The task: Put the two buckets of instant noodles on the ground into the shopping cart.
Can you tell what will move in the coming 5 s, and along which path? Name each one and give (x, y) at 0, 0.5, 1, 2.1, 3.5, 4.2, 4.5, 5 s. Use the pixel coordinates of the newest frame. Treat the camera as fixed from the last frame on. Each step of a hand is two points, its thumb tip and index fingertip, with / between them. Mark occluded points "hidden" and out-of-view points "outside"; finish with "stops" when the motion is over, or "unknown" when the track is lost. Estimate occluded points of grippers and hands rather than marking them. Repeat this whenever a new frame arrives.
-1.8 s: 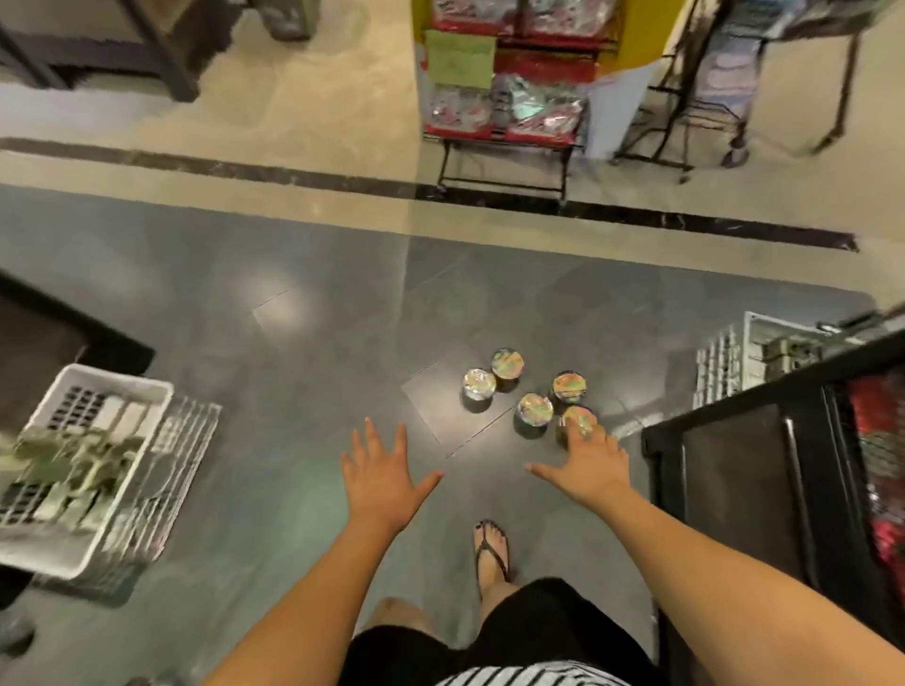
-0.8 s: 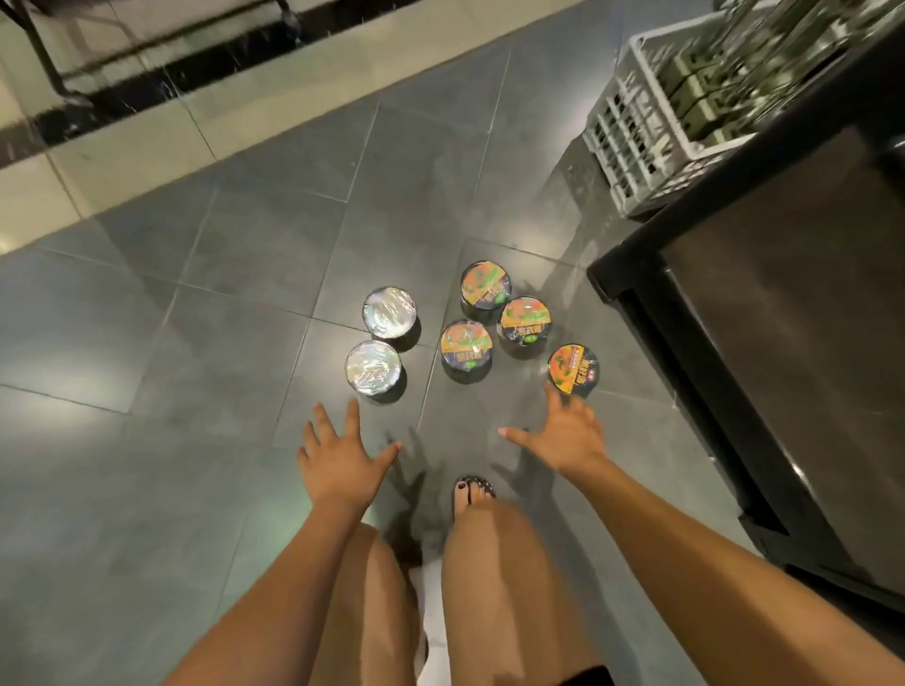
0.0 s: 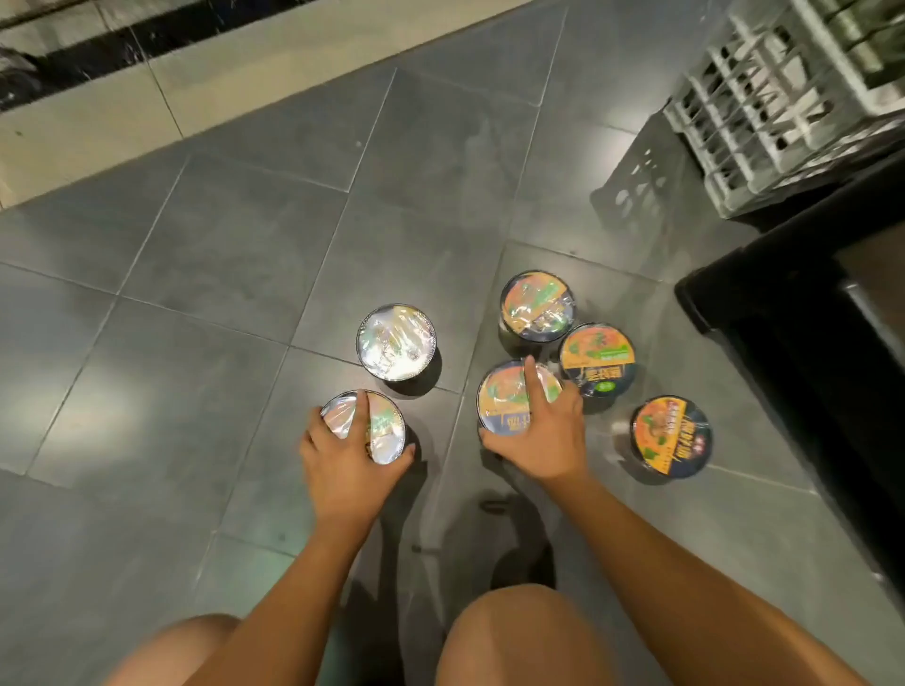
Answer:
instant noodle bucket: (363, 427) (220, 542) hidden hidden hidden hidden hidden hidden
instant noodle bucket: (518, 399) outside hidden hidden hidden hidden hidden hidden
left hand: (412, 449)/(362, 398) outside/(260, 405) unknown
right hand: (482, 428)/(533, 359) outside unknown

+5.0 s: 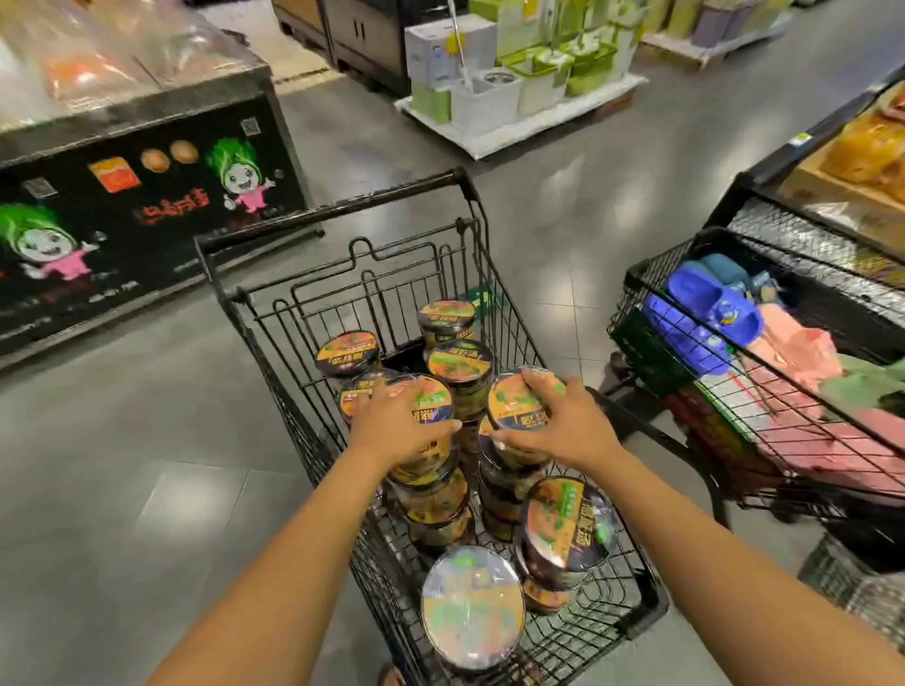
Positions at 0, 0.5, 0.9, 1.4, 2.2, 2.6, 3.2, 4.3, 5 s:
instant noodle bucket: (417, 416) (437, 457) (433, 454) (413, 423) (423, 408) stops
instant noodle bucket: (525, 412) (521, 419) (518, 407) (507, 397) (503, 385) stops
left hand: (459, 420)/(422, 377) (490, 483)/(445, 424) (462, 450)/(426, 414) (457, 450)/(409, 416) (614, 501)/(566, 424) outside unknown
right hand: (496, 431)/(524, 374) (511, 429)/(527, 386) (515, 419)/(530, 376) (524, 427)/(541, 377) (649, 565)/(698, 526) outside unknown

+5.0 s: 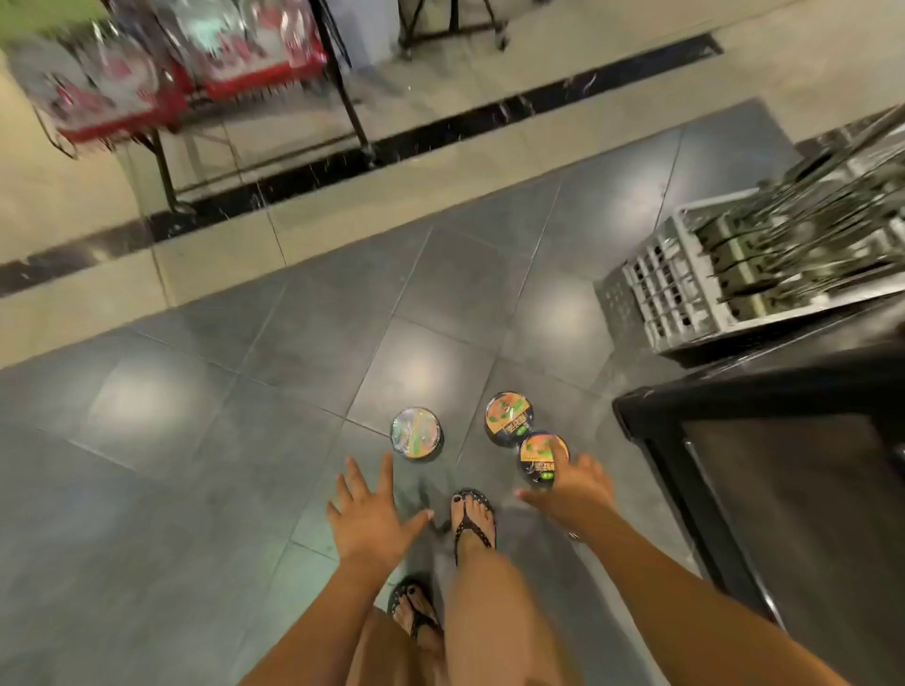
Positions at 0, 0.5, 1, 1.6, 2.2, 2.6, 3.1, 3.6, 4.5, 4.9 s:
instant noodle bucket: (416, 433) (416, 433) (410, 416) (390, 365) (466, 414) outside hidden hidden hidden hidden
instant noodle bucket: (509, 417) (509, 417) (501, 399) (582, 369) (729, 581) outside hidden hidden hidden hidden
left hand: (431, 503)/(383, 447) (446, 448)/(411, 413) (435, 430)/(404, 399) (444, 408)/(387, 329) (484, 567)/(527, 344) outside unknown
right hand: (513, 487)/(555, 434) (485, 430)/(517, 396) (483, 419)/(508, 383) (538, 406)/(596, 336) (603, 629)/(801, 539) outside unknown

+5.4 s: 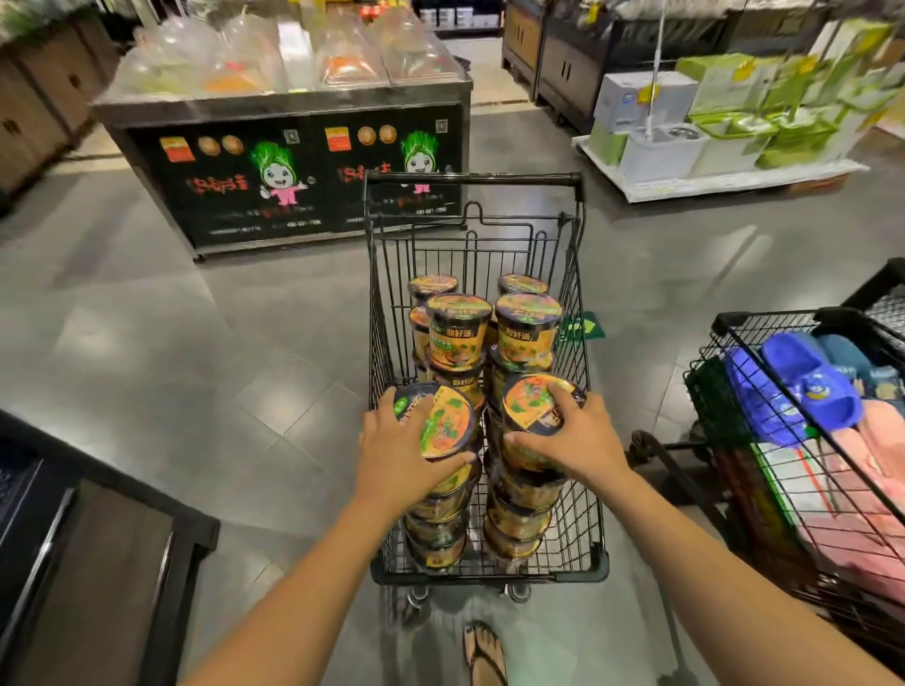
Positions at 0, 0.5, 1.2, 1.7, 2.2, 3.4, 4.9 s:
instant noodle bucket: (436, 424) (437, 416) (455, 368) stops
instant noodle bucket: (539, 414) (539, 409) (528, 375) stops
left hand: (471, 451)/(424, 395) (467, 428)/(425, 388) (469, 415)/(434, 381) (351, 447)/(294, 417) outside unknown
right hand: (507, 432)/(550, 382) (508, 432)/(553, 378) (509, 410)/(551, 362) (373, 451)/(392, 378) outside unknown

